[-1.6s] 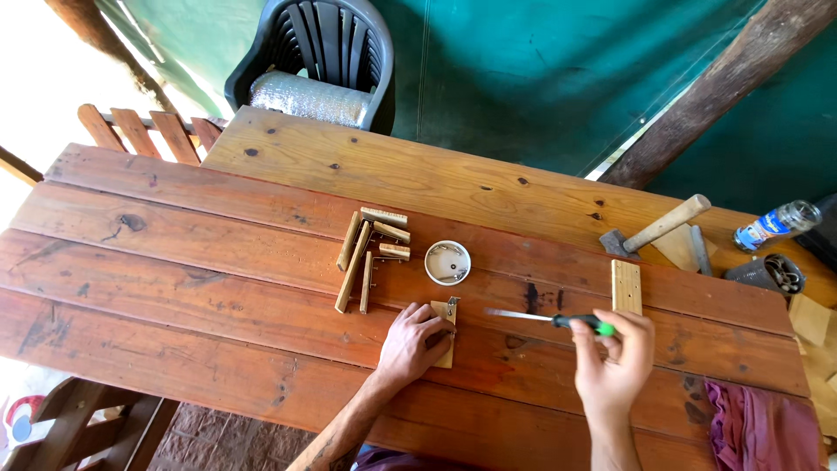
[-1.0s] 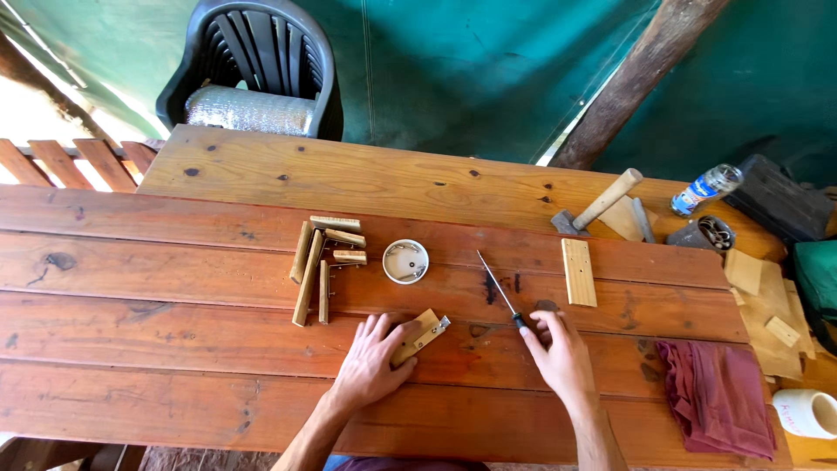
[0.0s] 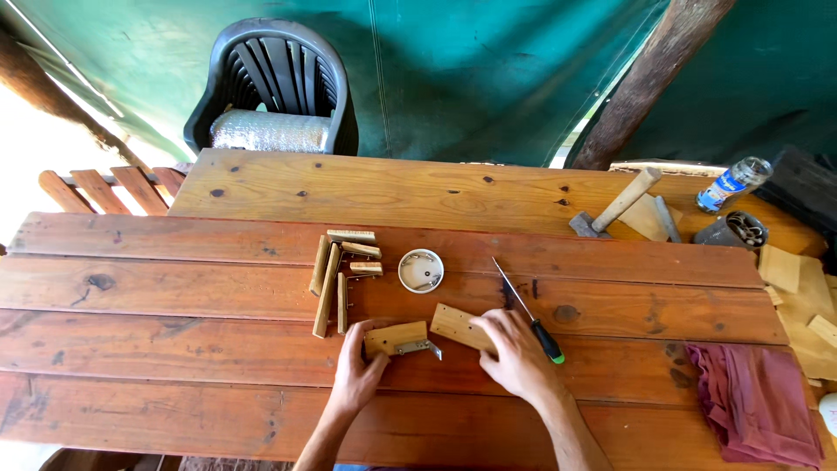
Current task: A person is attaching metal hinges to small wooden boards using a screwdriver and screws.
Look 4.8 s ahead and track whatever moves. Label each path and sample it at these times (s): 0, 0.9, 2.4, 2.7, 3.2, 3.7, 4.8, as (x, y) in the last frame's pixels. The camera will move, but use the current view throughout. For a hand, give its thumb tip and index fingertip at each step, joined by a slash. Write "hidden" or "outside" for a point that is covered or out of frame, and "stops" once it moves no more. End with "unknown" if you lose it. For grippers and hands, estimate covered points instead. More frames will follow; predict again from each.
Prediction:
short wooden board with metal hinge: (396, 339) (395, 305) (422, 304) stops
longer flat wooden board with holes: (466, 330) (435, 332) (429, 353) stops
left hand: (378, 359)/(387, 325) (403, 318)/(398, 281) (402, 324)/(404, 303) (410, 332)/(408, 322) (412, 340)/(409, 319) stops
right hand: (486, 352)/(472, 324) (434, 364)/(424, 347) (420, 408)/(420, 352) (417, 406)/(418, 349) (413, 407)/(417, 350) (435, 307)/(434, 277) (447, 264)/(443, 258)

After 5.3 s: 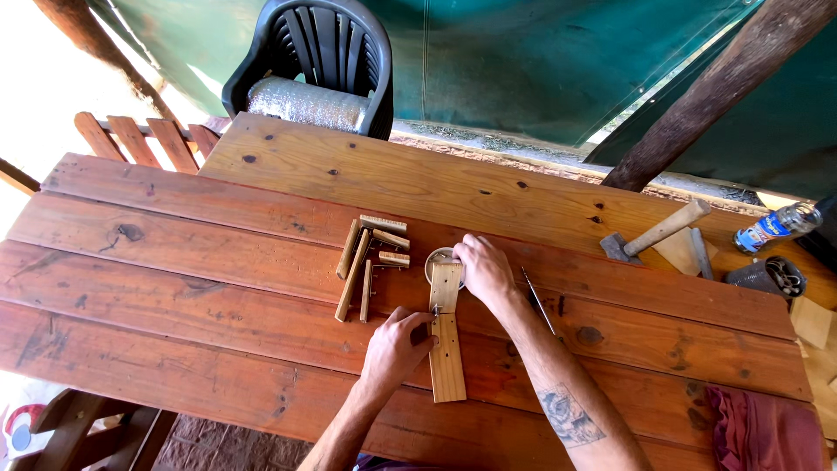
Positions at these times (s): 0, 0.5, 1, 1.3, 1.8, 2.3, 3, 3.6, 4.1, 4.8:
right hand: (476, 258)/(459, 256) (479, 261)/(480, 259) (445, 322)/(440, 318) (452, 320)/(446, 317) (463, 273)/(460, 267) (464, 266)/(464, 267) (463, 273)/(466, 279) (462, 269)/(460, 262) (447, 319)/(452, 319) (438, 316)/(439, 313)

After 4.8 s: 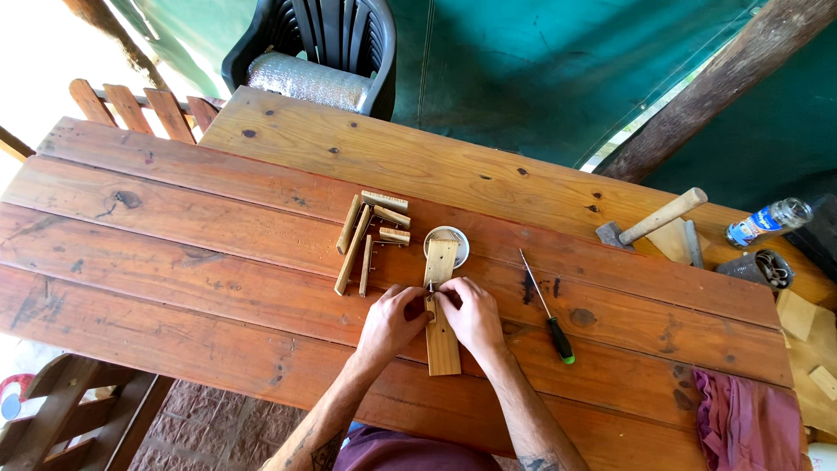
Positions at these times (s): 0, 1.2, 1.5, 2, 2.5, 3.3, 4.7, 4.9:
screwdriver with black and green handle: (548, 314) (548, 314) (548, 314) (548, 314) (515, 294) (449, 287) (446, 277) (447, 276)
right hand: (438, 294)/(440, 290) (438, 310)/(430, 301) (436, 315)/(430, 306) (544, 344)/(563, 314) (531, 301)/(551, 273) (459, 291)/(467, 265) (456, 277)/(453, 253) (449, 281)/(455, 257)

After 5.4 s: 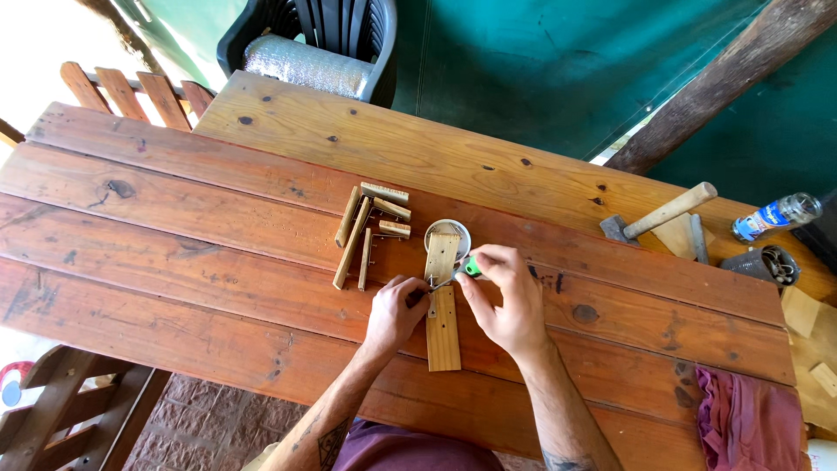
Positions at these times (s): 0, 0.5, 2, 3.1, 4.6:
screwdriver with black and green handle: (458, 273) (457, 272) (449, 269) (445, 267) (457, 254)
right hand: (462, 274)/(474, 255) (453, 275)/(465, 259) (452, 268)/(457, 253) (441, 268)/(447, 252) (449, 255)/(455, 235)

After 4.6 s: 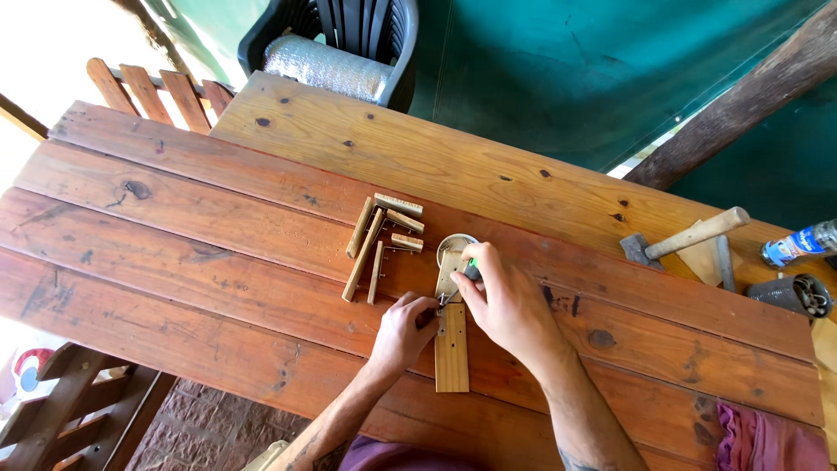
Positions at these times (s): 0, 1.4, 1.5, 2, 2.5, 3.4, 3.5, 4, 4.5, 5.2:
screwdriver with black and green handle: hidden (457, 180) (463, 208) (472, 215) (457, 205) (591, 312) (593, 320) (578, 369) stops
right hand: (457, 278)/(464, 258) (465, 273)/(472, 248) (470, 268)/(468, 245) (474, 284)/(468, 274) (465, 289)/(466, 279) (589, 331)/(610, 336) (587, 335)/(604, 342) (494, 269)/(493, 267) (476, 249)/(475, 246) (452, 325)/(451, 323)

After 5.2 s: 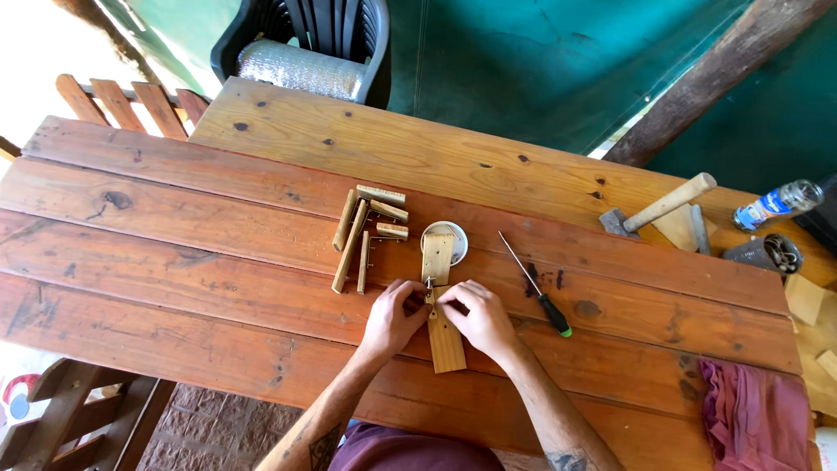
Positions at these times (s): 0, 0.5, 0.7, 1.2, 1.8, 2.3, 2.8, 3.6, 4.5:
screwdriver with black and green handle: (538, 290) (538, 290) (538, 290) (538, 290) (538, 290) (575, 295) (516, 371) hidden hidden
left hand: (429, 309)/(427, 293) (430, 306)/(428, 290) (430, 306)/(428, 291) (430, 307)/(427, 292) (433, 316)/(430, 309) stops
right hand: (442, 306)/(441, 304) (442, 312)/(441, 310) (442, 315)/(442, 312) (443, 313)/(440, 314) (454, 309)/(450, 307) (567, 313)/(580, 289) (490, 310)/(499, 275) (434, 316)/(436, 293) (441, 314)/(434, 295)

